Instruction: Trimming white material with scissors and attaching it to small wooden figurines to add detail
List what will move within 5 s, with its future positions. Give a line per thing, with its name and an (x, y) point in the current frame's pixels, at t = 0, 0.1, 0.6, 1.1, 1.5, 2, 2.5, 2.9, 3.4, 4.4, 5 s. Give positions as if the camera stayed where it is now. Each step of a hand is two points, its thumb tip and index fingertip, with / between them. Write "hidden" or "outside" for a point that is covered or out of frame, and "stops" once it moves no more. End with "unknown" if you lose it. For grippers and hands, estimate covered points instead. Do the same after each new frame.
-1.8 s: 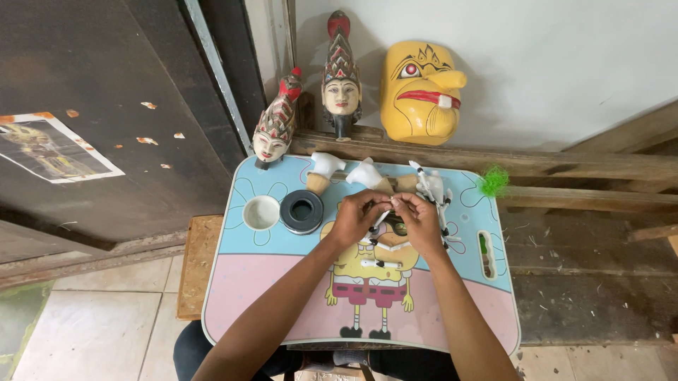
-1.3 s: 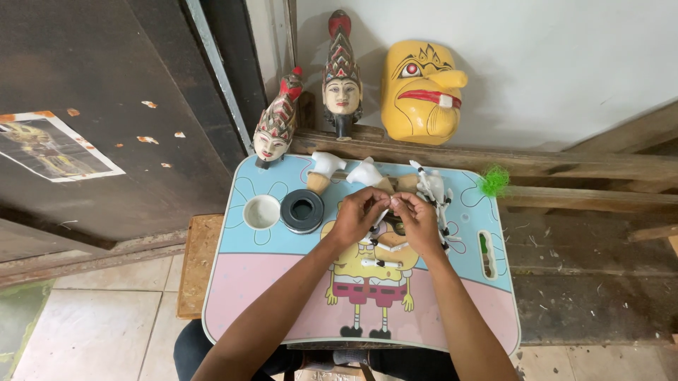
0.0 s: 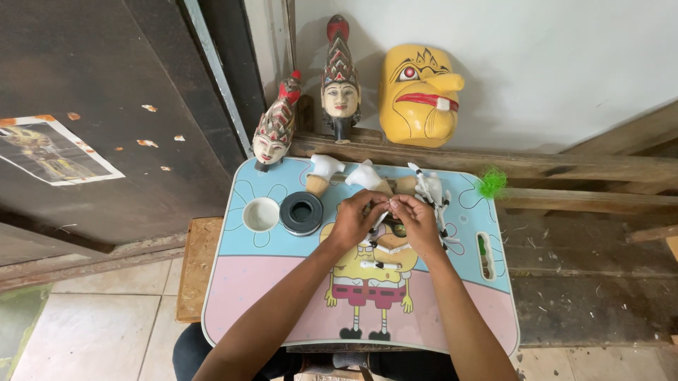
thin white puppet forearm piece: (380, 220) (380, 220) (380, 220) (378, 217) (377, 216) (377, 216) (380, 219) (382, 220) (385, 218) (398, 215) (396, 222)
left hand: (389, 204)/(389, 200) (388, 204)/(389, 200) (388, 202)/(392, 200) (381, 196)/(383, 196) (378, 194)/(381, 196) (382, 196)/(383, 195) (391, 207)/(390, 198) (395, 214)/(393, 199) (390, 213)/(392, 203) (361, 188)/(363, 190) (367, 190)/(369, 191)
right hand: (392, 202)/(389, 201) (393, 202)/(389, 200) (391, 203)/(388, 201) (388, 205)/(386, 199) (388, 209)/(383, 201) (386, 208)/(386, 196) (387, 210)/(399, 183) (389, 210)/(403, 180) (391, 210)/(407, 180) (401, 204)/(413, 184) (396, 208)/(391, 198)

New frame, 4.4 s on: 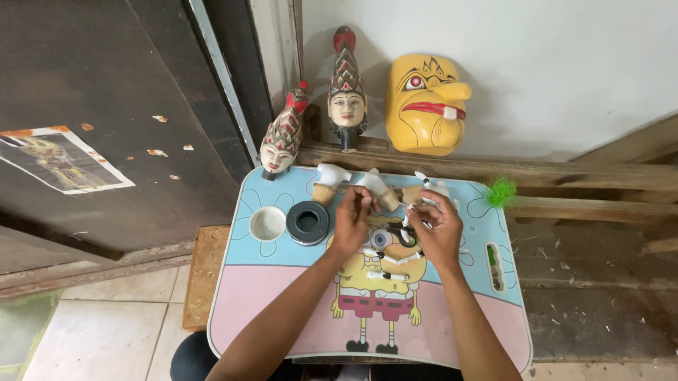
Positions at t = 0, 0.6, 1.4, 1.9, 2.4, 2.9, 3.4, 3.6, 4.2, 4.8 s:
thin white puppet forearm piece: (406, 224) (404, 232) (400, 238) (403, 237) (412, 233) (413, 233) (409, 233) stops
white puppet upper arm with black band: (387, 276) (387, 276) (387, 276) (387, 276) (396, 277) (390, 239) (385, 202) (386, 206) (392, 209) (394, 211)
left hand: (368, 197)/(370, 200) (374, 200)/(376, 201) (396, 214)/(399, 212) (396, 214)/(398, 213) (404, 294)/(391, 273) (407, 244)/(406, 244) (389, 206)/(393, 205) (390, 206)/(399, 205) (400, 214)/(408, 211) (400, 217)/(408, 212)
right hand: (409, 214)/(421, 194) (403, 218)/(399, 208) (393, 218)/(395, 211) (401, 216)/(400, 213) (412, 211)/(411, 208) (414, 209)/(411, 206) (405, 211)/(404, 208) stops

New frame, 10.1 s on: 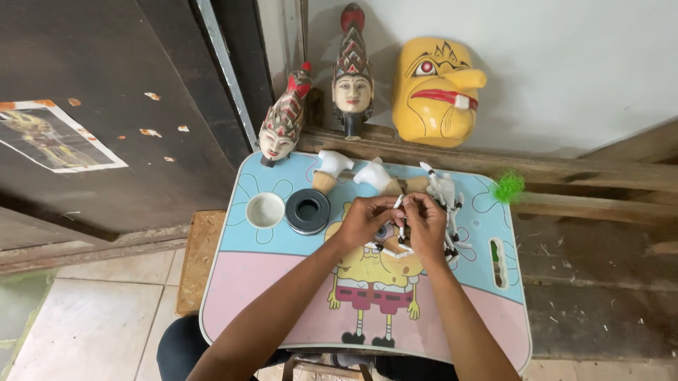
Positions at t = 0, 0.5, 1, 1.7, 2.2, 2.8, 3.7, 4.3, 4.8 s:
white puppet upper arm with black band: (397, 202) (397, 204) (396, 203) (395, 201) (397, 202) (395, 203) (380, 195) (382, 207) (380, 202)
left hand: (407, 214)/(411, 202) (408, 217)/(410, 201) (406, 213)/(408, 199) (403, 210)/(406, 198) (403, 210)/(408, 200) (403, 211)/(405, 200) (395, 206)/(396, 195) (398, 208)/(401, 203) (393, 201)/(396, 201)

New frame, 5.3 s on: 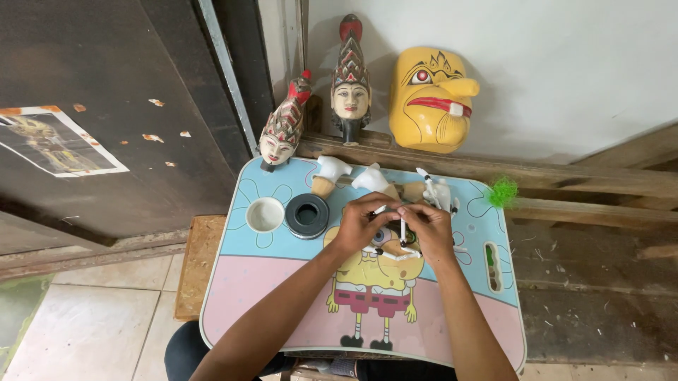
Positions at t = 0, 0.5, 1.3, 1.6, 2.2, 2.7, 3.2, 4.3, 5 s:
white puppet upper arm with black band: (378, 211) (379, 210) (380, 205) (390, 204) (395, 211) (396, 212) (394, 208) (382, 218) (402, 240)
left hand: (401, 214)/(401, 203) (400, 213)/(400, 205) (393, 211)/(393, 206) (393, 210)/(401, 219) (398, 217)/(400, 230) (400, 220)/(402, 230) (398, 211)/(405, 213) (388, 203)/(394, 204) (401, 214)/(400, 208)

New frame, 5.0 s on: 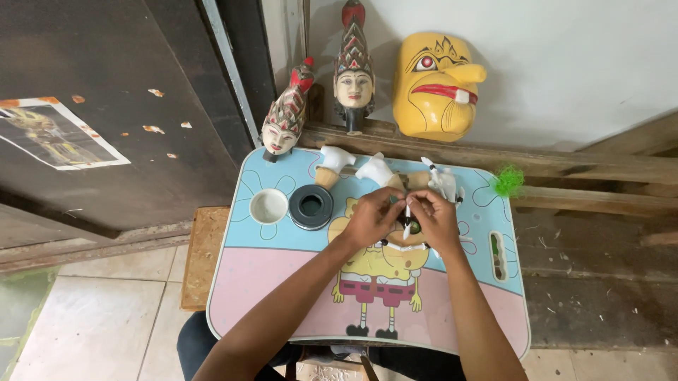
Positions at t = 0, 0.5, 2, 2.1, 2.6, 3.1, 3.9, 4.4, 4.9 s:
thin white puppet forearm piece: (408, 211) (417, 197) (408, 186) (406, 185) (407, 185) (404, 189) (416, 187) (411, 193) (410, 194)
white puppet upper arm with black band: (407, 230) (411, 227) (402, 215) (401, 216) (397, 224) (397, 233) (391, 223) stops
left hand: (406, 204)/(405, 198) (399, 202)/(405, 196) (399, 205)/(401, 202) (398, 204)/(400, 201) (398, 203)/(397, 201) (401, 206)/(392, 205) (394, 201)/(397, 198) (402, 202)/(403, 198) (390, 189)/(396, 185)
right hand: (411, 200)/(407, 197) (420, 197)/(419, 191) (404, 202)/(396, 179) (404, 203)/(396, 180) (408, 208)/(400, 189) (401, 209)/(400, 198) (414, 201)/(411, 200) (405, 205)/(405, 203) (404, 206)/(403, 205)

